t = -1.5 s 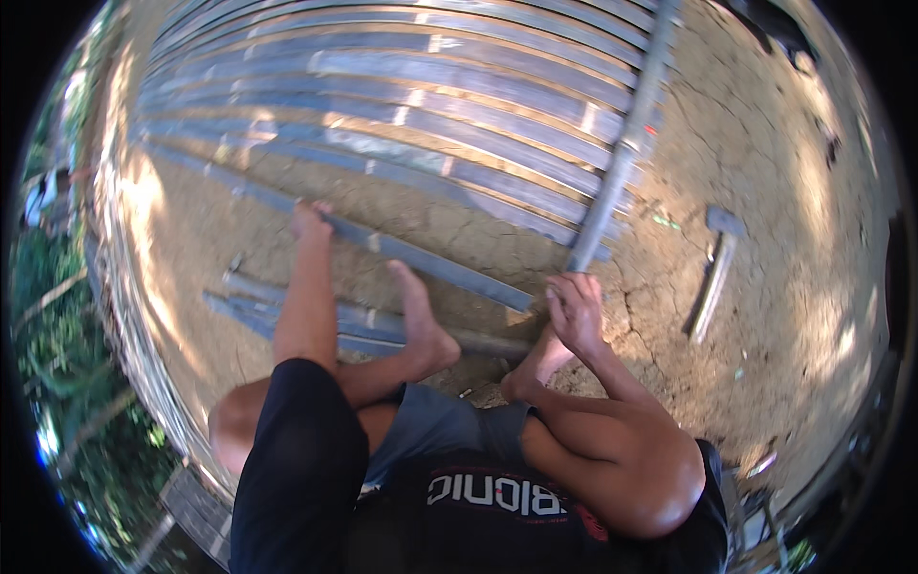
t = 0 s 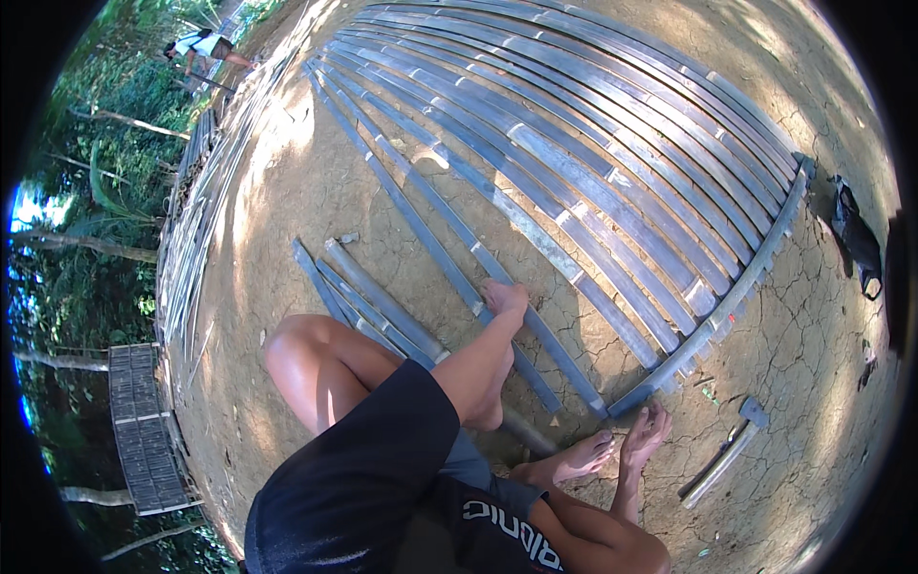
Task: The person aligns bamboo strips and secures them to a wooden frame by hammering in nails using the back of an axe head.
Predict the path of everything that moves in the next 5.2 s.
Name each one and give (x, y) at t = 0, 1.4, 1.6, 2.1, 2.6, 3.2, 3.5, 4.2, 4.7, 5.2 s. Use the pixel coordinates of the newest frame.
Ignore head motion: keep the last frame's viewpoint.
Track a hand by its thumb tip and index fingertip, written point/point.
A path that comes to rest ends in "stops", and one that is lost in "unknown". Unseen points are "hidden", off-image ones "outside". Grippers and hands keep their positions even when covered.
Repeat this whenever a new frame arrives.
long bamboo strip with pale patch: (433, 197) (464, 160) (470, 163) (478, 167) (487, 178) (489, 178) (522, 198) stops
left hand: (516, 286)/(492, 282) (531, 218)/(525, 216) (533, 219)/(526, 216) (531, 217)/(526, 214) (526, 220)/(519, 217) (516, 209)/(512, 209) (547, 237)/(540, 234) (636, 354)/(655, 342) stops
right hand: (646, 409)/(653, 399) (632, 345)/(645, 326) (633, 346)/(647, 326) (634, 346)/(647, 327) (629, 345)/(643, 326) (666, 372)/(682, 367) (625, 403)/(628, 412) (612, 396)/(616, 410) stops

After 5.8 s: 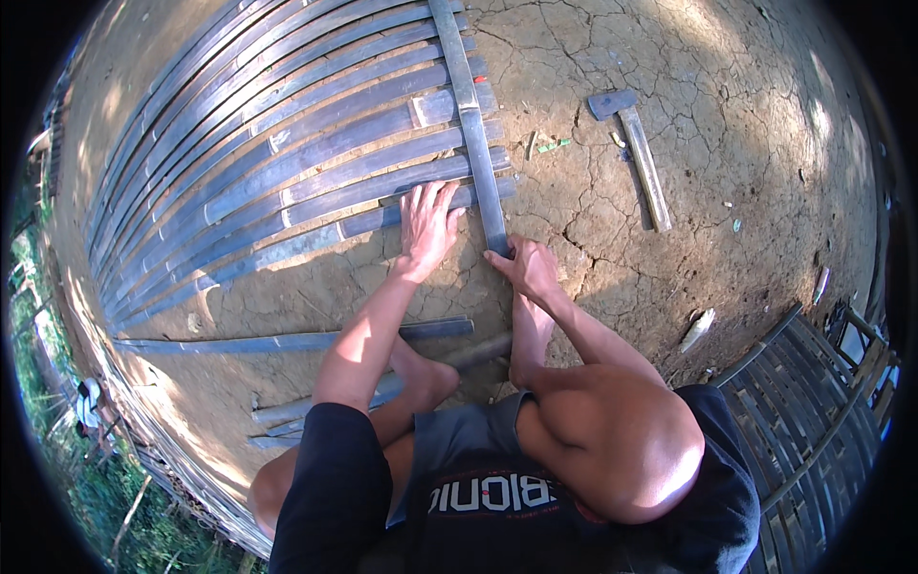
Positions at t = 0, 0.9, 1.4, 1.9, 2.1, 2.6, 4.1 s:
left hand: (459, 210)/(455, 185) (478, 253)/(493, 222) (491, 257)/(496, 240) (487, 261)/(494, 225) (478, 266)/(489, 228) (479, 109)/(457, 51) (497, 103)/(467, 50)
right hand: (488, 257)/(512, 254) (492, 255)/(517, 252) (506, 252)/(530, 237) (504, 228)/(519, 235) (528, 170)/(534, 181) (581, 2)/(583, 10) outside

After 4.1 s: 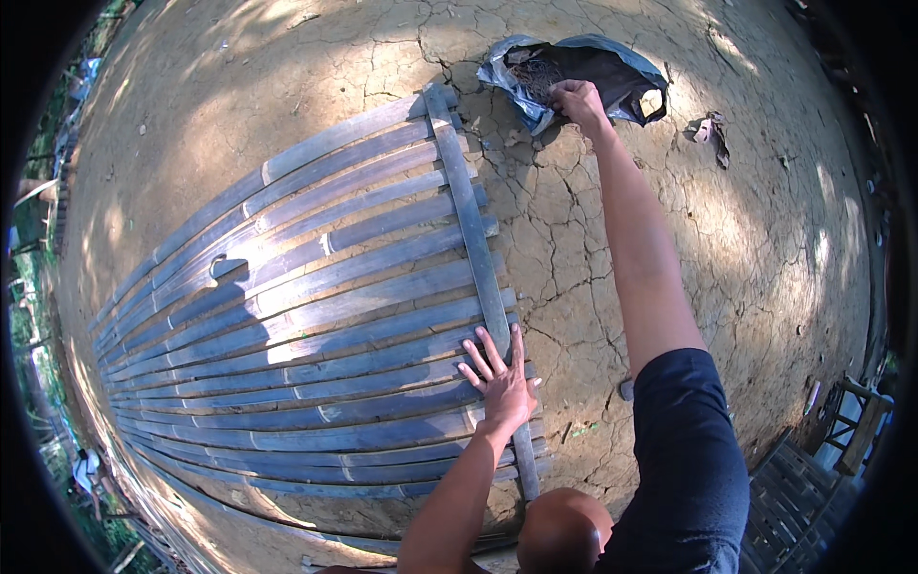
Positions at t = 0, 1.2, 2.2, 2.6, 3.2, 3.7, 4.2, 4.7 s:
small metal nail: hidden hidden hidden hidden hidden (606, 169) (582, 442) (600, 428)
right hand: (551, 89)/(553, 94) (558, 82)/(552, 83) (552, 83)/(554, 85) (563, 79)/(560, 79) (565, 77)/(563, 78) (620, 169)/(608, 166) (584, 435)/(582, 438) (611, 425)/(608, 417)

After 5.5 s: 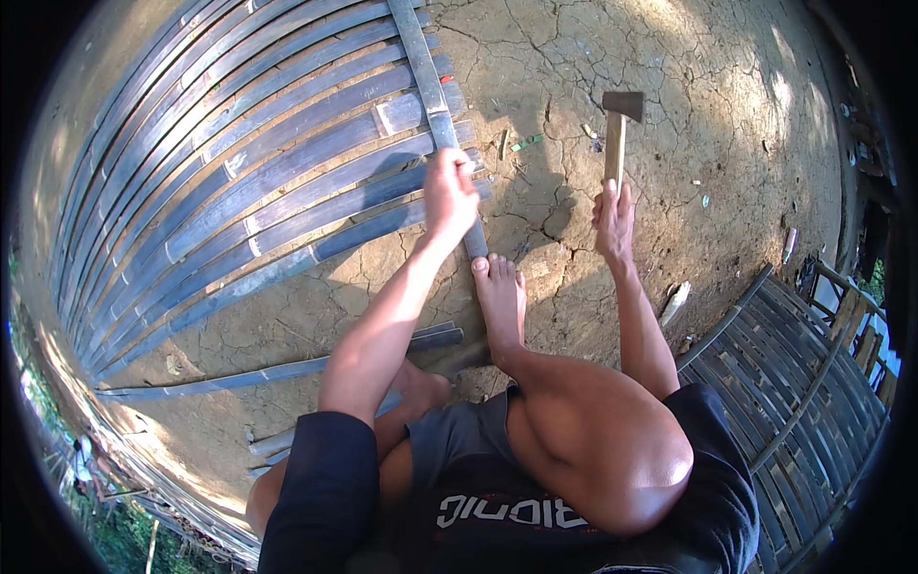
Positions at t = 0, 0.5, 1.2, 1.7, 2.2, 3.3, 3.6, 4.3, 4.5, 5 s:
axe with wooden handle: (615, 151) (538, 214) (504, 220) (510, 216) (495, 217) (503, 223) (505, 213) (493, 222) (489, 214) (490, 185)
small metal nail: (496, 185) (457, 200) (461, 195) stops
left hand: (469, 169)/(471, 163) (458, 202)/(455, 198) (458, 195)/(459, 193) (460, 194)/(459, 190) (465, 195)/(462, 192) (466, 196)/(465, 192) (458, 202)/(457, 195) (437, 213)/(438, 198) stops
right hand: (610, 185)/(606, 194) (542, 254)/(546, 260) (526, 265)/(534, 261) (527, 262)/(536, 265) (522, 262)/(531, 260) (524, 266)/(533, 261) (533, 259)/(538, 258) (525, 264)/(535, 265) (531, 258)/(538, 260) (558, 205)/(572, 225)

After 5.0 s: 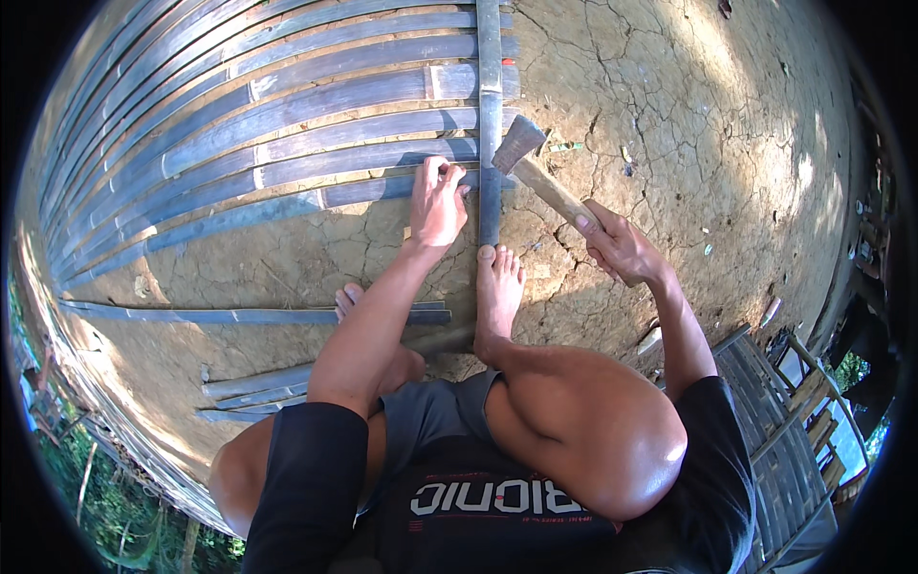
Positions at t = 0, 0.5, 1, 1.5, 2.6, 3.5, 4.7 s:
axe with wooden handle: (546, 181) (544, 211) (550, 227) (522, 221) (540, 237) (516, 201) (515, 203)
right hand: (579, 214)/(584, 235) (547, 251)/(556, 249) (541, 260)/(547, 252) (536, 260)/(545, 256) (532, 270)/(539, 263) (519, 251)/(527, 247) (520, 250)/(527, 245)

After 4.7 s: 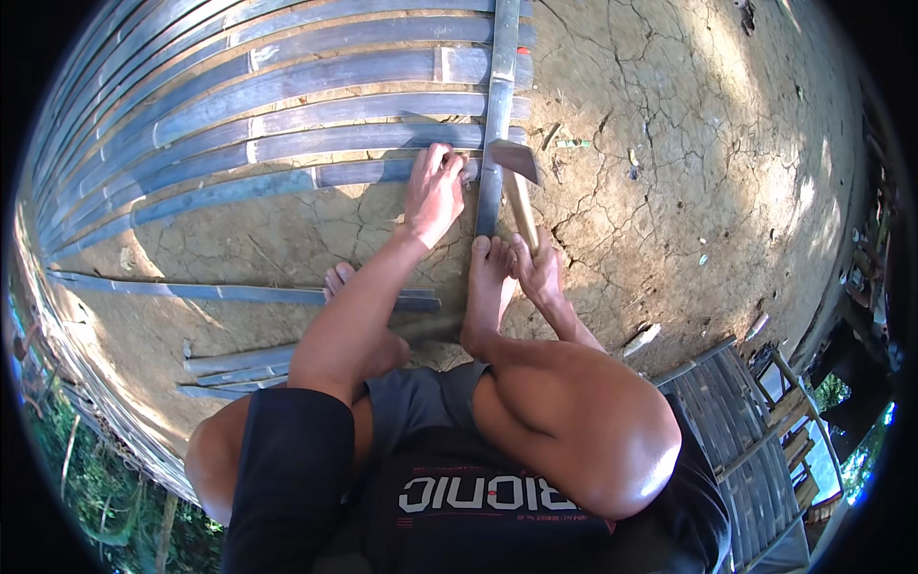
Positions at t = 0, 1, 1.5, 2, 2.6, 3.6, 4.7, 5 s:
axe with wooden handle: (518, 194) (531, 222) (544, 229) (608, 236) (619, 229) stops
long narrow bamboo strip: (188, 290) (188, 290) (188, 290) (188, 290) (188, 290) (188, 290) (188, 290) (165, 286)
left hand: (459, 170)/(463, 159) (460, 168)/(468, 159) (460, 169)/(469, 159) (448, 189)/(459, 175) (312, 188)/(303, 157) (317, 180)/(309, 148) (299, 246)/(304, 251) (287, 257)/(293, 261)
right hand: (517, 242)/(525, 237) (525, 247)/(535, 240) (530, 246)/(541, 239) (584, 265)/(602, 260) (513, 173)/(519, 149) (523, 170)/(526, 146) (466, 153)/(451, 144) (467, 195)/(457, 185)

